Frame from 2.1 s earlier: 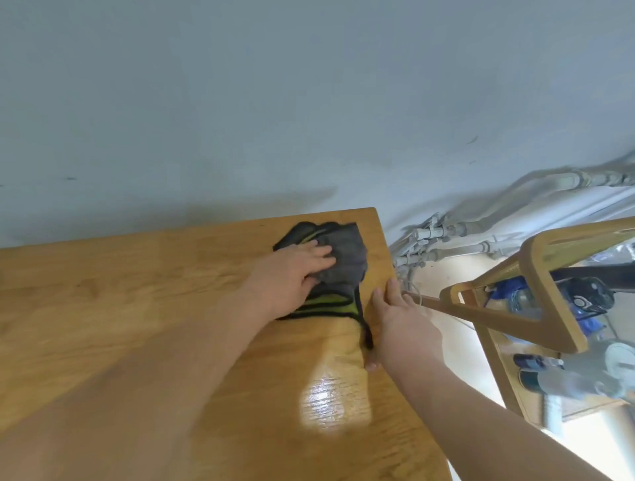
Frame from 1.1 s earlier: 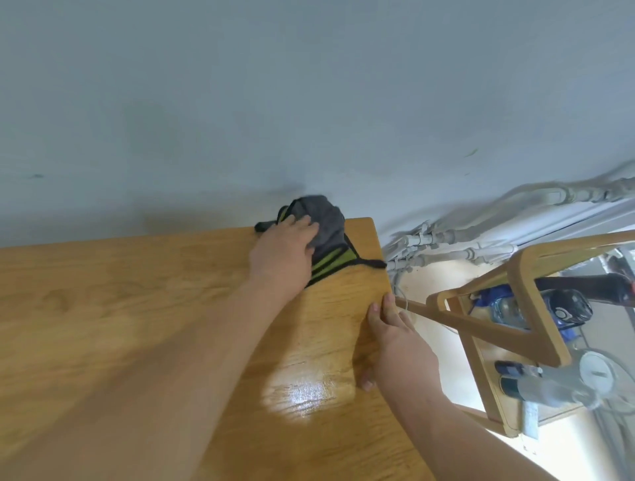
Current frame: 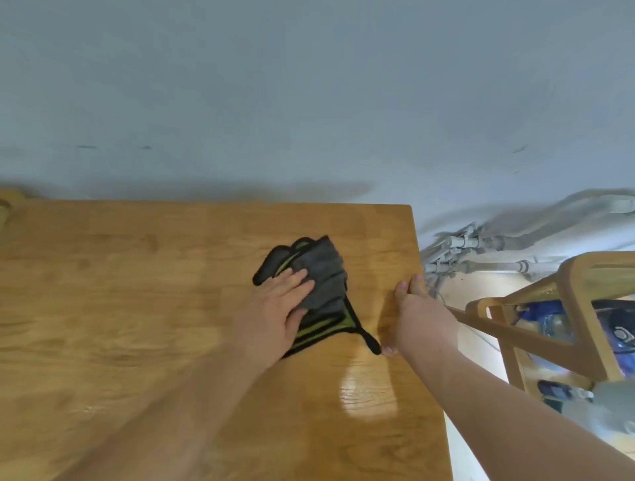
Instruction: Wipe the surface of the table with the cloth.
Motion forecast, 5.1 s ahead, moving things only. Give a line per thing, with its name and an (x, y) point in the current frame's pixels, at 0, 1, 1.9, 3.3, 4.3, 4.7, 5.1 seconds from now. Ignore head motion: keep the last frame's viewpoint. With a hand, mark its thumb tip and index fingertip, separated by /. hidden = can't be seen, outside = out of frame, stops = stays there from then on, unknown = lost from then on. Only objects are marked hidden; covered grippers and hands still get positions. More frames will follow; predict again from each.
dark gray and green cloth: (310, 293) (375, 220) (364, 238) (384, 206) (270, 209) (192, 201) (249, 193)
left hand: (302, 304)/(310, 277) (367, 210)/(366, 208) (363, 232)/(349, 199) (385, 217)/(383, 193) (268, 215)/(269, 197) (187, 204)/(193, 205) (243, 199)/(230, 206)
right hand: (393, 348)/(408, 272) (409, 328)/(409, 272) (402, 333)/(411, 273) (408, 330)/(410, 273) (286, 255)/(306, 230) (212, 262)/(248, 215) (218, 259)/(256, 203)

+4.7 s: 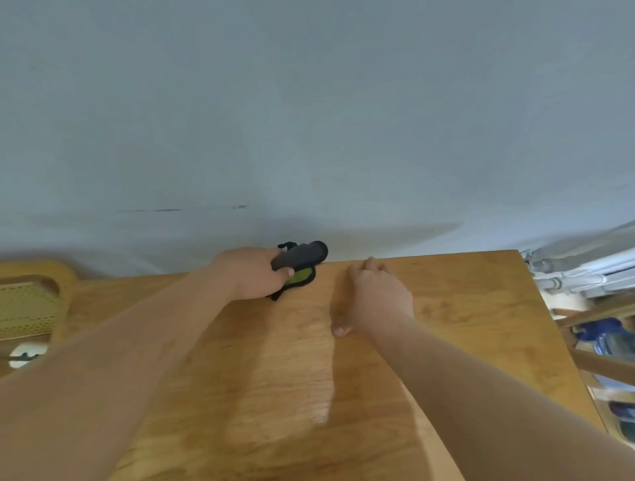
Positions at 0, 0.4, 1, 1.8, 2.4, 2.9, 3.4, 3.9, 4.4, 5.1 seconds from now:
dark gray and green cloth: (293, 263) (360, 251) (189, 265) (220, 259) (339, 258) (183, 271) (55, 287) (99, 269) (95, 272) (70, 316)
left hand: (293, 269)/(288, 266) (350, 257)/(340, 267) (193, 270)/(180, 284) (226, 259)/(209, 280) (342, 266)/(330, 253) (191, 277)/(188, 269) (57, 301)/(53, 308) (95, 273)/(99, 283) (82, 284)/(96, 268) (71, 332)/(75, 322)
right hand: (336, 336)/(357, 275) (338, 331)/(362, 259) (336, 335)/(364, 269) (340, 332)/(366, 263) (342, 331)/(360, 266) (319, 314)/(309, 265) (81, 355)/(110, 276) (92, 376)/(107, 283) (95, 373)/(112, 281) (98, 375)/(110, 284)

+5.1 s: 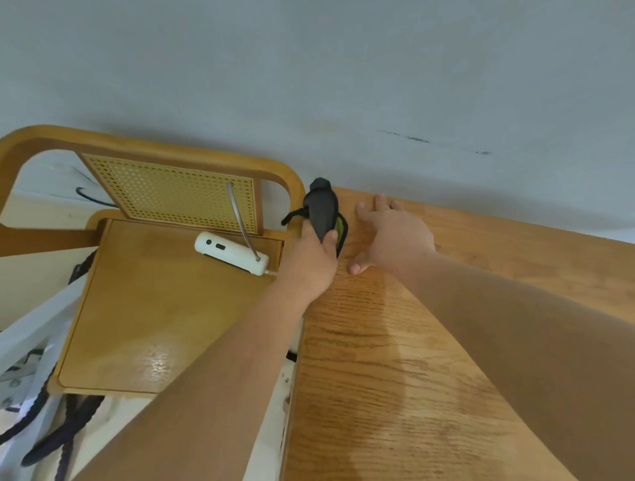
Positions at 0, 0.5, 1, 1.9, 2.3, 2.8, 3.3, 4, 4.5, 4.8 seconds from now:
dark gray and green cloth: (321, 216) (305, 324) (321, 221) (309, 308) (281, 477) outside (296, 376) outside (297, 386) (313, 291)
left hand: (332, 230)/(314, 223) (314, 344)/(288, 316) (329, 234)/(312, 234) (317, 332)/(291, 306) outside/(262, 472) outside (303, 401)/(282, 370) outside (304, 410)/(285, 379) (321, 315)/(294, 285)
right hand: (355, 271)/(361, 196) (358, 308)/(361, 255) (373, 313)/(371, 232) (379, 309)/(379, 242) outside/(338, 428) outside/(342, 426) outside/(342, 425) outside/(331, 442) outside/(333, 420) outside/(331, 416)

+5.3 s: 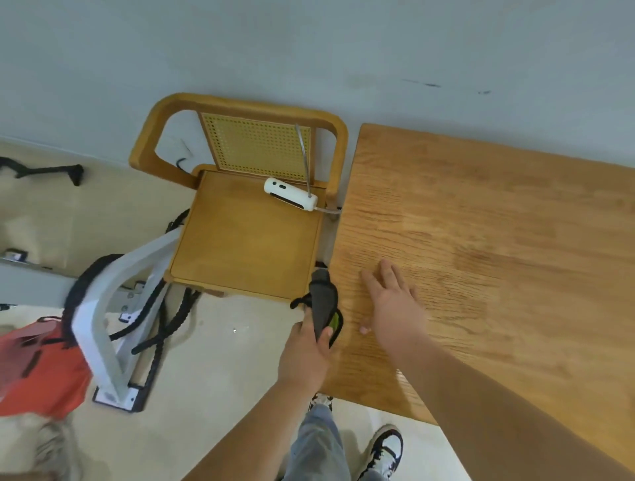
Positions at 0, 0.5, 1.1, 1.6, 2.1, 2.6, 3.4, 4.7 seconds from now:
dark gray and green cloth: (322, 304) (329, 354) (406, 396) (411, 400) (393, 395) (369, 391) (417, 412) (537, 431)
left hand: (327, 325)/(308, 302) (355, 374)/(336, 339) (416, 433)/(415, 393) (363, 383)/(371, 374) (348, 365)/(359, 354) (368, 364)/(393, 337) (437, 409)/(448, 392) (553, 445)/(552, 422)
right hand: (364, 325)/(367, 264) (444, 399)/(431, 393) (464, 459)/(452, 465) (411, 398)/(401, 407) (414, 386)/(393, 397) (378, 383)/(356, 388) (434, 400)/(406, 399) (548, 423)/(499, 423)

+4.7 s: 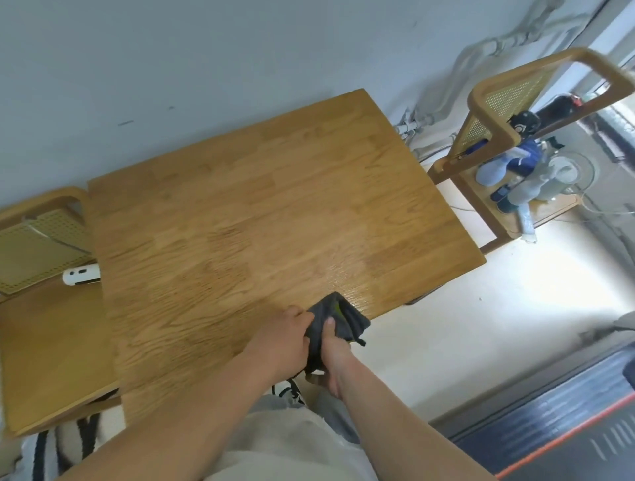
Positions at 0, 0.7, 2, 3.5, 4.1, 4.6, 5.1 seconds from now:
dark gray and green cloth: (332, 325) (413, 289) (468, 259) (439, 229) (448, 236) (442, 236) (423, 204)
left hand: (306, 335)/(311, 317) (404, 276)/(400, 261) (447, 265)/(437, 254) (416, 204)/(406, 190) (439, 211)/(430, 203) (428, 217)/(419, 207) (389, 182)/(381, 164)
right hand: (328, 316)/(314, 338) (421, 269)/(407, 299) (473, 234)/(475, 249) (433, 208)/(449, 204) (443, 220)/(448, 222) (435, 216)/(448, 220) (417, 185)/(432, 184)

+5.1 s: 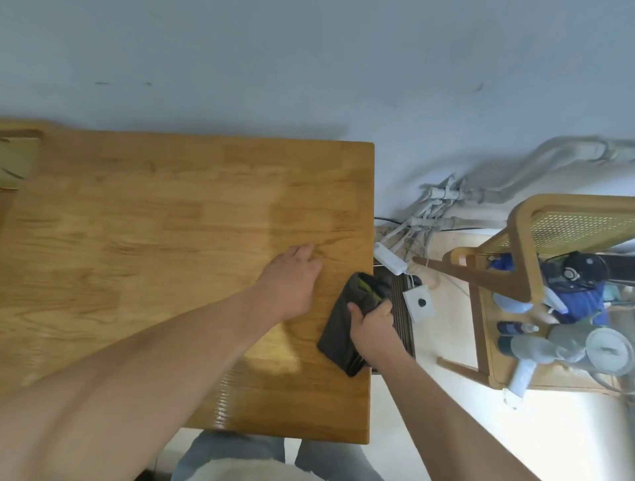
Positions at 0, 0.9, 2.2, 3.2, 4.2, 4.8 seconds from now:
dark gray and green cloth: (351, 322) (357, 180) (359, 153) (350, 365) (298, 270) (206, 284)
left hand: (308, 286)/(319, 255) (320, 268)/(327, 215) (317, 267)/(327, 214) (318, 356)/(348, 314) (236, 331)/(245, 294) (144, 342)/(155, 304)
right hand: (351, 299)/(385, 300) (358, 159)/(380, 171) (356, 130)/(373, 137) (354, 350)/(384, 343) (277, 267)/(298, 236) (182, 296)/(195, 260)

